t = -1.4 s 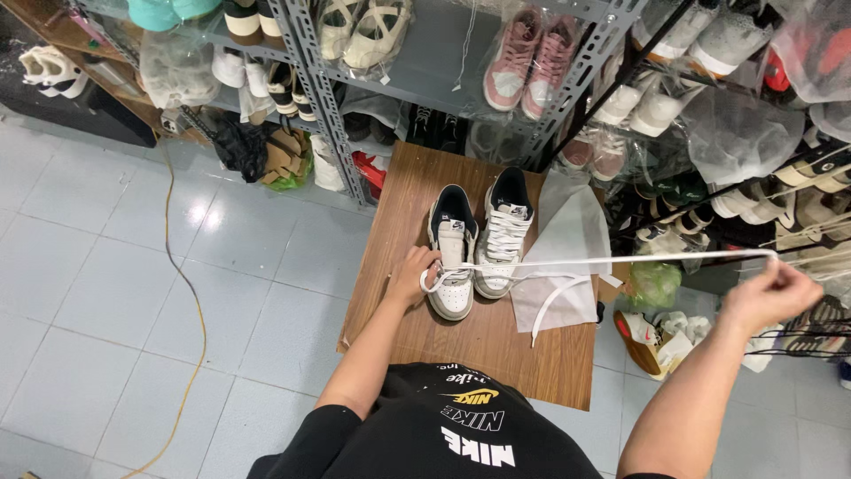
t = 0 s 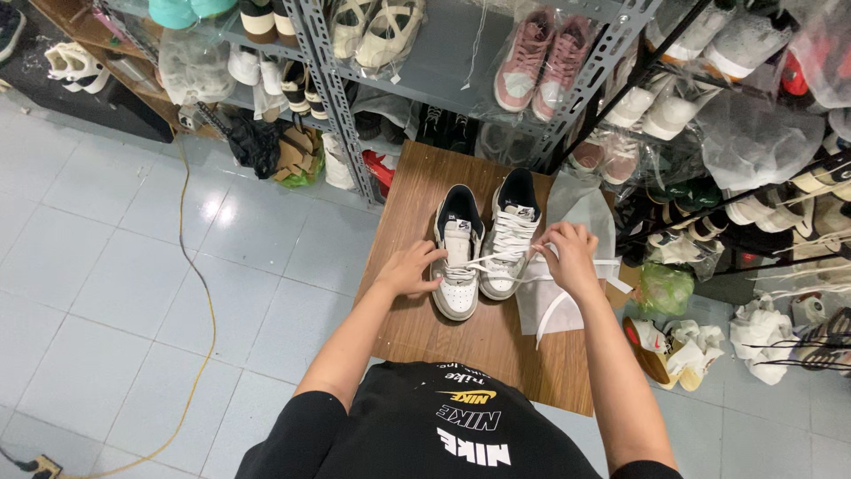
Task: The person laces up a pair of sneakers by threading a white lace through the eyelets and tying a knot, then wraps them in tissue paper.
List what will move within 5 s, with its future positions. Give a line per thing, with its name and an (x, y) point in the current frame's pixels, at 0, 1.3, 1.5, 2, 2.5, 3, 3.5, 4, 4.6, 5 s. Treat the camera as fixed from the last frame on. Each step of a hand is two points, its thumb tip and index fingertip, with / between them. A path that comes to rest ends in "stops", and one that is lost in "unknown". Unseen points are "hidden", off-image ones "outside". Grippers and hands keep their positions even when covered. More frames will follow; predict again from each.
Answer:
flat white shoelace: (512, 273) (488, 283) (489, 281) (488, 279) (454, 268) (427, 260) (500, 268) (517, 287) (461, 290) (437, 283)
left hand: (440, 284)/(444, 255) (455, 245)/(460, 232) (464, 231)/(462, 226) (475, 240)/(472, 221) (413, 228)/(420, 222) (269, 219)/(290, 218) (473, 286)/(476, 266) (438, 258)/(455, 286) (410, 293)/(416, 307) (385, 299)/(389, 303)
right hand: (537, 249)/(539, 245) (478, 327)/(481, 318) (448, 313)/(473, 303) (449, 314)/(471, 302) (451, 315)/(473, 313) (544, 271)/(544, 296) (648, 295)/(637, 258) (664, 302)/(719, 267) (564, 283)/(568, 269) (521, 282)/(521, 273)

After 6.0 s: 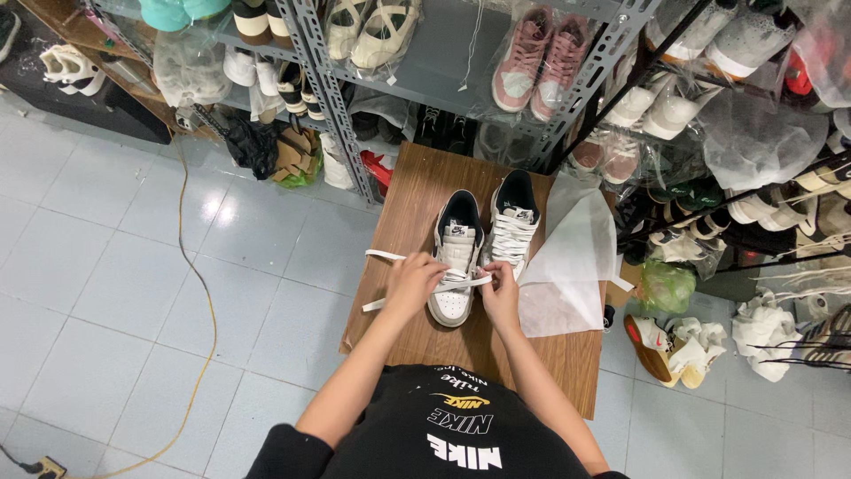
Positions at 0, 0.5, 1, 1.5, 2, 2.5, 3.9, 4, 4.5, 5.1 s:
flat white shoelace: (439, 283) (449, 281) (454, 278) (456, 276) (446, 277) (408, 253) (494, 265) (497, 268) (484, 270) (465, 276)
left hand: (442, 278)/(446, 269) (463, 273)/(464, 268) (455, 264)/(453, 263) (462, 272)/(461, 259) (441, 257)/(442, 255) (216, 205)/(220, 206) (457, 287)/(456, 279) (461, 285)/(457, 280) (470, 283)/(463, 276) (422, 283)/(421, 267)
right hand: (480, 270)/(487, 269) (477, 268)/(482, 262) (475, 275)/(469, 258) (476, 270)/(472, 256) (478, 271)/(472, 261) (485, 270)/(480, 260) (618, 248)/(625, 255) (635, 265)/(653, 270) (490, 325)/(498, 309) (452, 326)/(483, 299)

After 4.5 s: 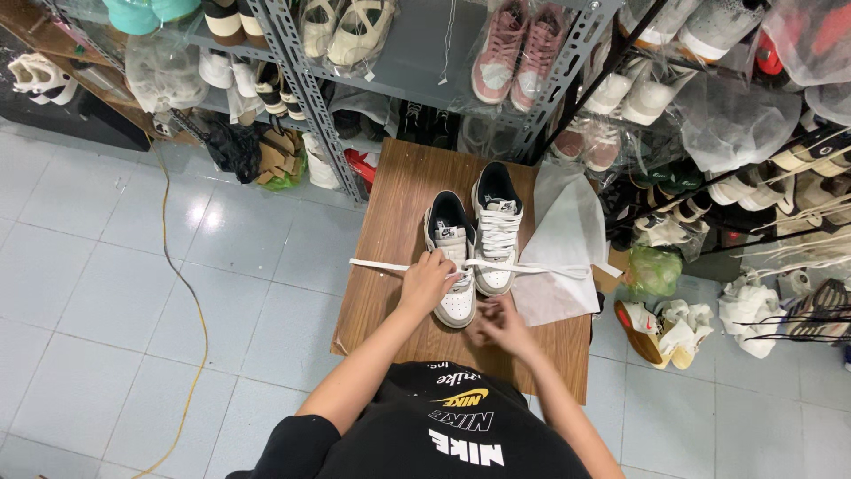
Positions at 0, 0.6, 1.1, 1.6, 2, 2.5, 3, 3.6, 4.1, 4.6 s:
flat white shoelace: (471, 265) (452, 272) (419, 272) (432, 275) (435, 284) (444, 270) (442, 272) (436, 281) stops
left hand: (458, 279)/(450, 272) (410, 282)/(408, 266) (305, 247)/(303, 232) (295, 240)/(291, 223) (419, 265)/(420, 251) (431, 269)/(432, 263) (435, 270)/(435, 263) (432, 271)/(429, 267) (436, 273)/(435, 269) (444, 268)/(428, 258)
right hand: (481, 319)/(488, 303) (442, 323)/(471, 294) (450, 296)/(450, 269) (513, 288)/(503, 305) (446, 346)/(426, 332) (451, 313)/(474, 292) (454, 283)/(454, 264) (451, 290)/(454, 284) (447, 279)/(445, 272) (451, 277)/(454, 275)

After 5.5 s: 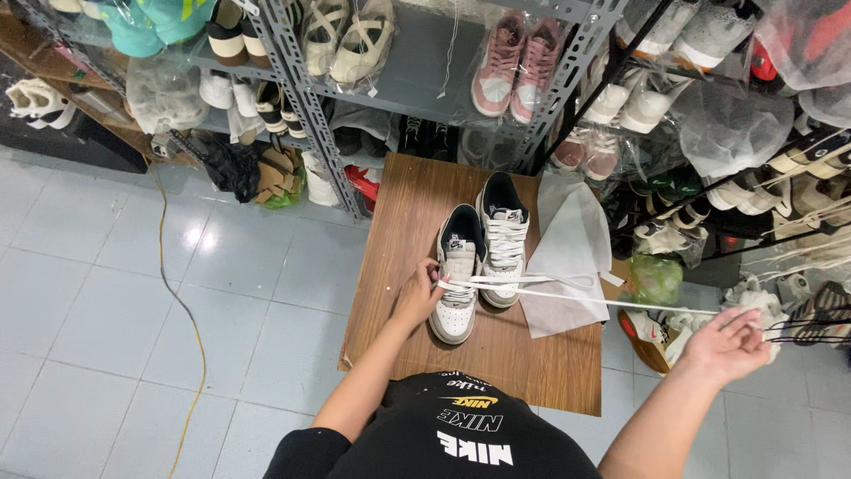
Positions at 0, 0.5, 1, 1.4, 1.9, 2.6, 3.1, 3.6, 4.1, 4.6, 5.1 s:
flat white shoelace: (512, 289) (472, 283) (478, 284) (480, 288) (480, 285) (431, 269) (435, 273) (454, 280) (462, 286) (452, 288) (441, 293)
left hand: (448, 281)/(433, 263) (447, 266)/(447, 259) (452, 262)/(447, 256) (472, 249)/(461, 232) (477, 253)/(468, 228) (339, 220)/(348, 228) (320, 232)/(327, 246) (497, 294)/(501, 300) (448, 284)/(451, 289) (414, 294)/(418, 290) (388, 317)/(387, 318)
right hand: (767, 337)/(763, 321) (482, 290)/(489, 283) (502, 289)/(511, 289) (457, 321)/(478, 313) (454, 322)/(475, 315) (457, 323)/(470, 318) (527, 288)/(523, 295) (575, 287)/(569, 310) (534, 306)/(544, 312) (530, 279)/(527, 278) (500, 282)/(498, 277)

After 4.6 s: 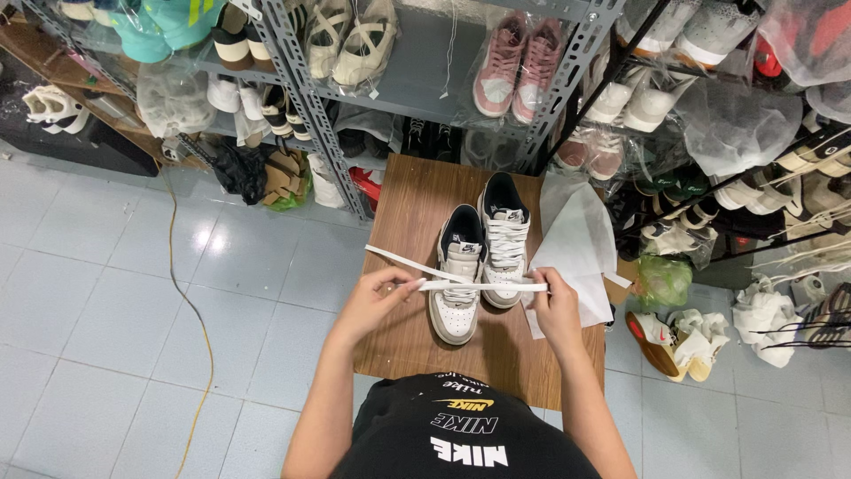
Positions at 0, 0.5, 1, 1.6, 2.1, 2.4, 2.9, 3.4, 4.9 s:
flat white shoelace: (455, 283) (444, 289) (443, 288) (461, 294) (470, 288) (453, 287) (405, 260) (398, 260) (469, 278)
left hand: (417, 288)/(421, 285) (392, 311)/(390, 313) (392, 301)/(390, 295) (469, 280)/(471, 273) (472, 279)/(469, 274) (440, 263)/(444, 261) (246, 224)/(240, 230) (198, 224)/(196, 235) (418, 283)/(417, 275)
right hand: (533, 275)/(530, 275) (504, 279)/(501, 275) (496, 285)/(496, 283) (488, 278)/(495, 277) (486, 279)/(481, 265) (487, 278)/(482, 267) (485, 283)/(482, 267) (479, 285)/(479, 270) (557, 345)/(559, 328)

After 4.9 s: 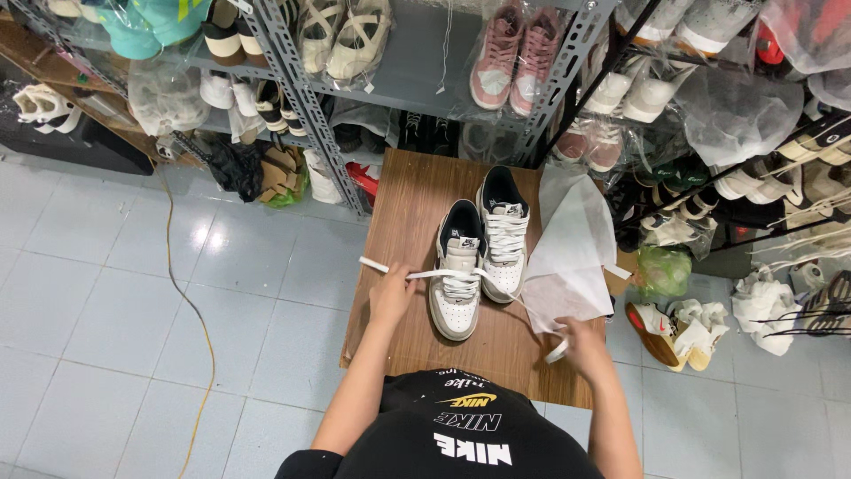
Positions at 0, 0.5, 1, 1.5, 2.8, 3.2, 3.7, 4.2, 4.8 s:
flat white shoelace: (465, 274) (445, 272) (417, 274) (469, 281) (447, 284) (424, 285) (426, 284) (420, 291) (442, 283)
left hand: (414, 280)/(414, 273) (345, 242)/(343, 233) (313, 242)/(306, 231) (396, 251)/(398, 236) (432, 273)/(433, 266) (435, 271)/(433, 265) (438, 271)/(435, 263) (440, 270)/(445, 255) (439, 272)/(442, 260)
right hand: (554, 339)/(557, 322) (480, 306)/(485, 288) (446, 293)/(455, 285) (539, 298)/(522, 318) (417, 300)/(413, 288) (451, 276)/(451, 271) (451, 275)/(450, 270) (448, 273)/(450, 265) (470, 273)/(472, 271)

